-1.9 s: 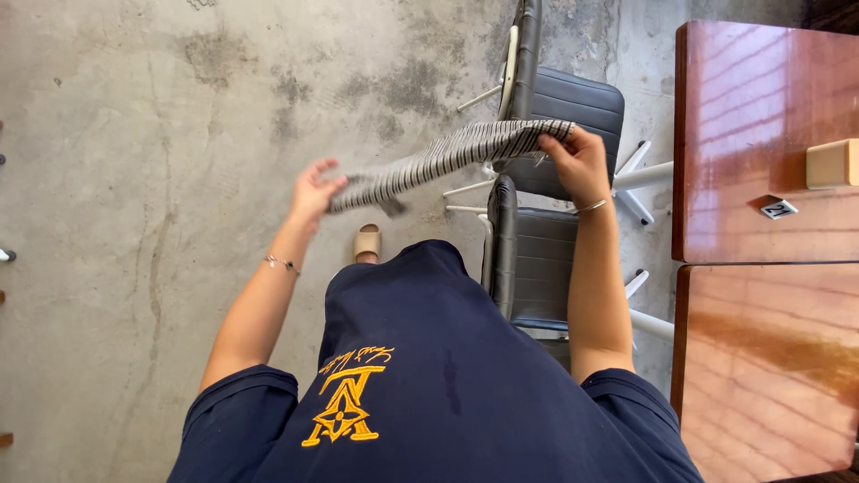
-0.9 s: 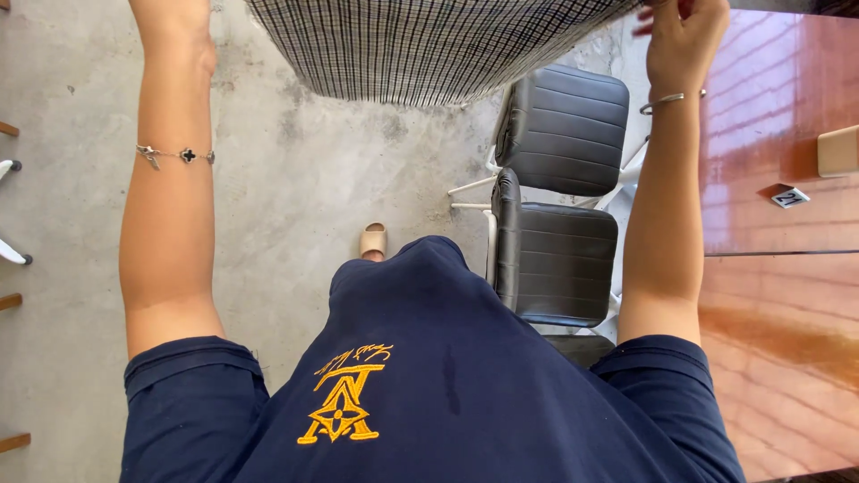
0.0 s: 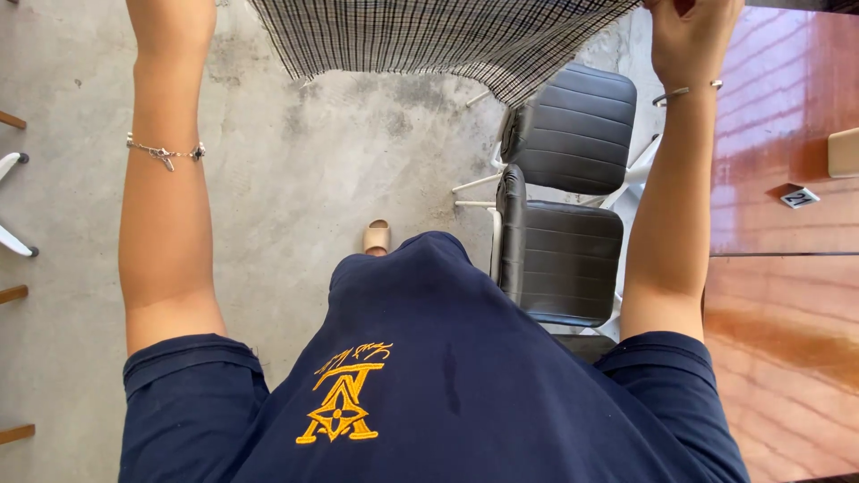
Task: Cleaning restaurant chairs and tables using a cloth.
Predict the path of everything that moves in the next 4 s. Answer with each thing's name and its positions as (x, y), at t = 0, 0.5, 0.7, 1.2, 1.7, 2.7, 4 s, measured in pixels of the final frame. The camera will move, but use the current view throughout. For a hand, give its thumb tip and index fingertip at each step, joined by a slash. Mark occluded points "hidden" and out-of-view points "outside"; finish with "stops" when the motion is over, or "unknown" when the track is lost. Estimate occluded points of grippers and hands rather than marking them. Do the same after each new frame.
checkered cloth: (436, 34) (464, 44) (471, 102) (434, 239) (456, 254) (571, 180) (502, 163)
right hand: outside (693, 13)/(678, 9) (721, 110)/(720, 80) (537, 142)/(530, 128) (513, 161)/(513, 154) (696, 181)/(675, 169) (739, 95)/(744, 60)

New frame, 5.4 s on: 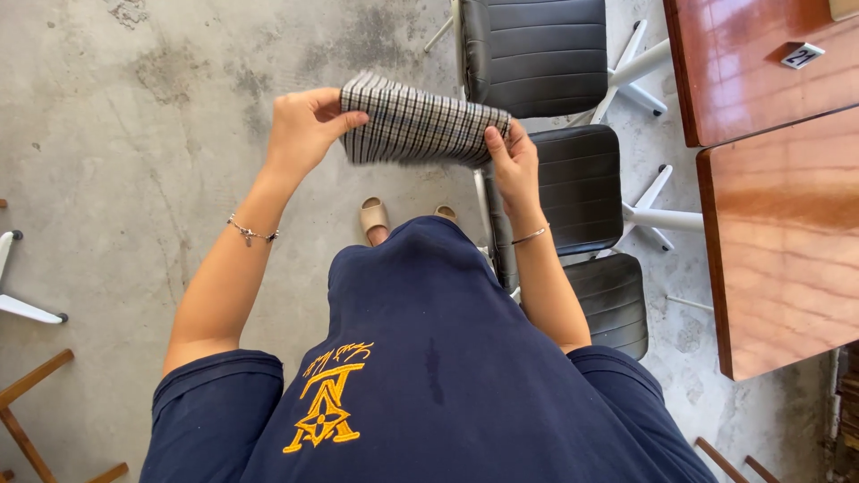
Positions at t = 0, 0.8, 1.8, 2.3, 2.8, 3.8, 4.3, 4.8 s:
checkered cloth: (423, 123) (415, 53) outside (492, 2) (485, 2) outside (504, 28) outside
left hand: (364, 117)/(360, 104) (348, 47)/outside outside outside outside outside outside outside
right hand: (489, 130)/(481, 125) (472, 108)/(521, 61) outside (468, 3)/outside outside outside (499, 10)/(497, 17) outside

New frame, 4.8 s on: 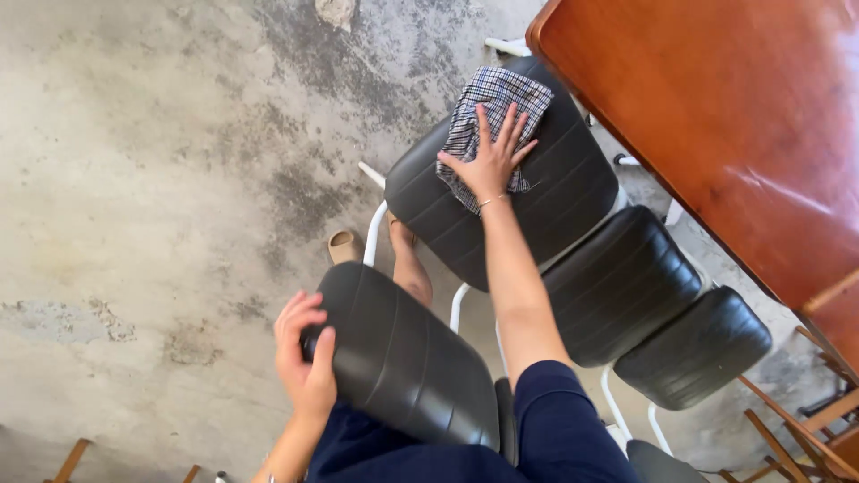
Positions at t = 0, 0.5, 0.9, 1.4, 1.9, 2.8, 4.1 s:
checkered cloth: (494, 127) (493, 132) (548, 150) (519, 178) (499, 221) (584, 213) outside
left hand: (325, 326)/(320, 314) (330, 317)/(337, 313) (320, 314)/(332, 311) (317, 313)/(327, 308) (318, 310)/(329, 305) (325, 327)/(340, 327) outside
right hand: (441, 156)/(477, 107) (491, 161)/(486, 153) (495, 117)/(495, 109) (508, 206)/(509, 195) (505, 227)/(497, 215) (561, 235)/(585, 213) outside

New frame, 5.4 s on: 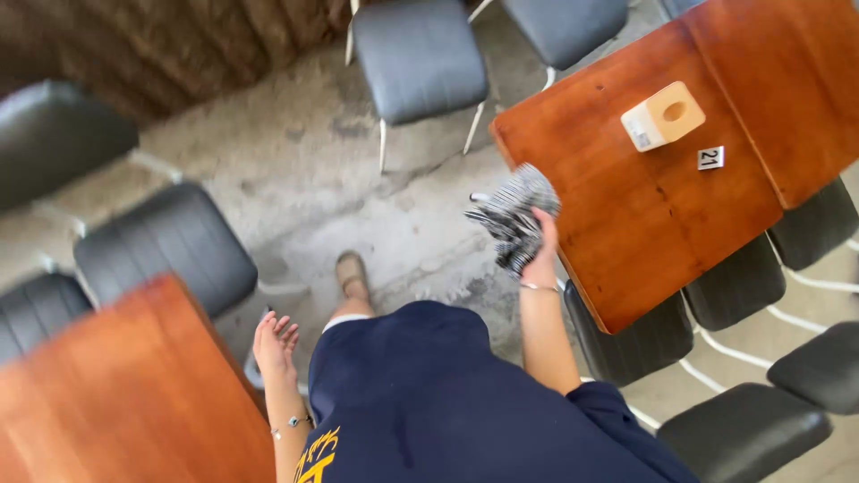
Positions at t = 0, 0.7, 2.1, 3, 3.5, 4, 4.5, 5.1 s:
checkered cloth: (515, 219) (525, 102) (421, 102) (514, 26) outside (456, 3) outside (491, 1)
dark padded chair with white frame: (419, 54) (419, 54) (419, 54) (475, 103) stops
left hand: (271, 319)/(274, 311) (326, 11)/(333, 23) outside outside outside outside outside outside
right hand: (538, 209)/(524, 204) (549, 110)/(538, 103) (442, 113)/(439, 109) (535, 25)/(526, 24) outside outside/(463, 13) outside (500, 6)/(503, 7)

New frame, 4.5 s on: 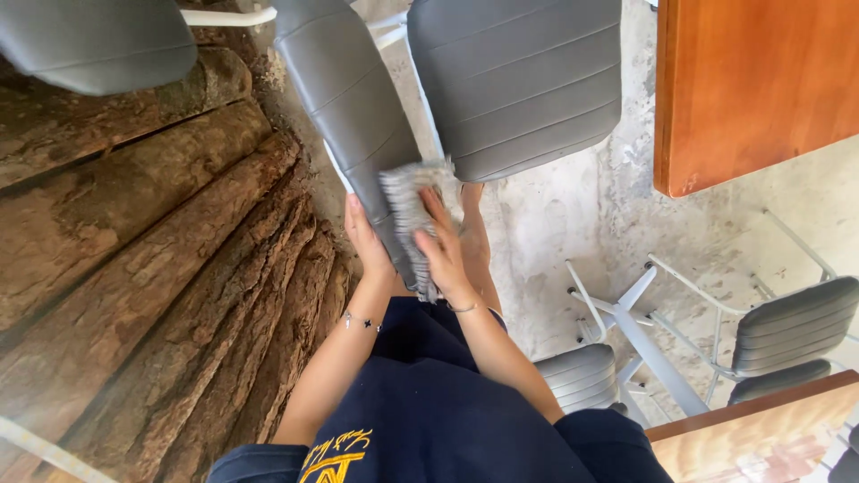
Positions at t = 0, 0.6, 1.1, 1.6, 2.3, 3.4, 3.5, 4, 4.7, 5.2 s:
checkered cloth: (420, 215) (364, 81) (539, 70) outside outside (580, 80) (543, 68) (508, 143) (452, 134) (411, 1)
dark padded chair with white frame: (101, 43) (101, 43) (101, 43) (101, 43) (101, 43) (101, 43) (101, 43) (101, 43) (101, 43) outside
left hand: (350, 202)/(367, 183) (337, 200)/(351, 186) (313, 135)/(308, 113) (358, 123)/(320, 112) (360, 123)/(328, 113) (354, 121)/(320, 105) (357, 115)/(321, 98) (360, 110)/(327, 95) (346, 127)/(310, 112) outside
right hand: (417, 222)/(418, 196) (379, 68)/(365, 47) (524, 87)/(529, 71) outside outside (569, 95)/(592, 68) (523, 109)/(531, 79) (518, 162)/(505, 155) (453, 128)/(462, 122) (434, 8)/outside

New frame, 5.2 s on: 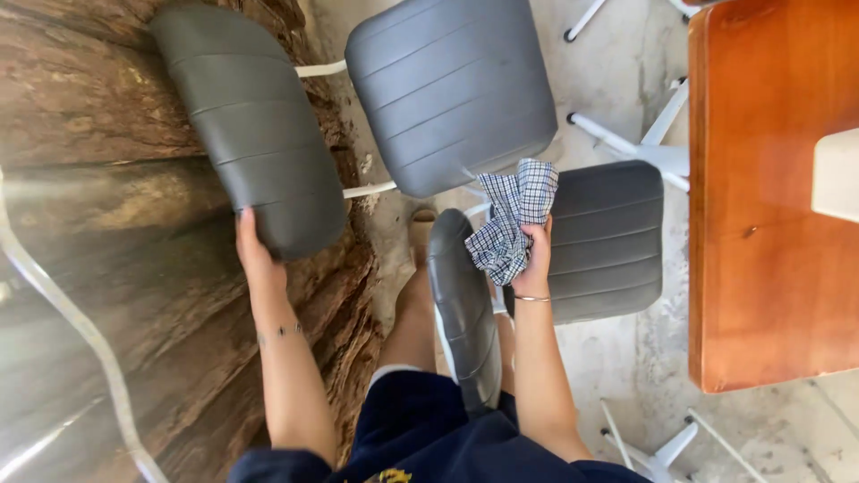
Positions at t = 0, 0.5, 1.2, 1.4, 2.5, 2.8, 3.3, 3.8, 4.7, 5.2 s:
checkered cloth: (510, 221) (526, 227) (369, 63) (407, 108) outside outside (534, 29) (472, 97) (553, 184) outside
dark padded chair with white frame: (419, 101) (469, 76) (487, 56) stops
left hand: (249, 214)/(235, 208) (349, 157)/(301, 102) (290, 71)/(310, 61) (298, 55)/(285, 37) (282, 60)/(276, 51) (282, 87)/(274, 79) (247, 152)/(240, 135) (274, 66)/(262, 63) (276, 47)/(260, 32) (546, 323)/(545, 314)
right hand: (527, 231)/(529, 209) (536, 238)/(548, 213) (381, 78)/(380, 79) (410, 104)/(410, 104) outside outside (524, 46)/(522, 44) (469, 112)/(464, 101) (540, 201)/(558, 169) outside

